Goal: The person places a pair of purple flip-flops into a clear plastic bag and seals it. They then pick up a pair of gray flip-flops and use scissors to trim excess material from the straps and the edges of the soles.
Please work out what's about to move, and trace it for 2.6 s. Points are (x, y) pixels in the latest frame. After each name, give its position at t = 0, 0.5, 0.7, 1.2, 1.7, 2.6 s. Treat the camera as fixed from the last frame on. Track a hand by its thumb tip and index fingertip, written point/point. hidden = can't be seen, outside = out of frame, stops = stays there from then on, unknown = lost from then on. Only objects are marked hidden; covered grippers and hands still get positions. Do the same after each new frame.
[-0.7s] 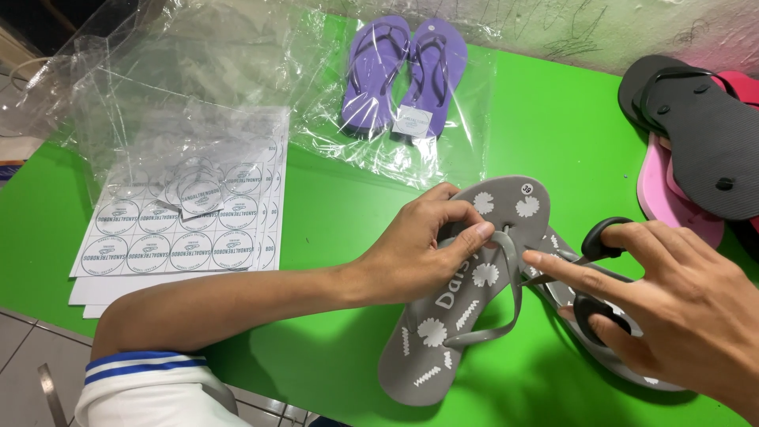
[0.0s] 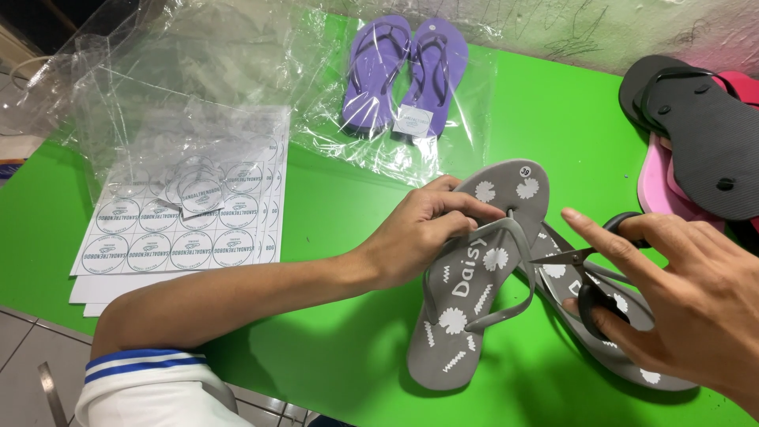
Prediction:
gray Daisy flip-flop: (471, 275) (476, 265) (478, 266) (451, 247) (393, 299) (389, 308)
gray Daisy flip-flop: (605, 301) (605, 301) (605, 301) (605, 301) (605, 301) (612, 212)
black-handled scissors: (589, 264) (577, 268) (557, 284) (617, 241) (641, 271) outside
left hand: (467, 219)/(503, 221) (487, 208)/(494, 216) (486, 211)/(484, 225) (465, 193)/(477, 166) (435, 233)/(427, 202) (547, 257)/(551, 236)
right hand: (577, 302)/(569, 213) (564, 308)/(564, 226) (549, 335)/(575, 267) (621, 269)/(626, 208) (644, 294)/(647, 252) (727, 205)/outside

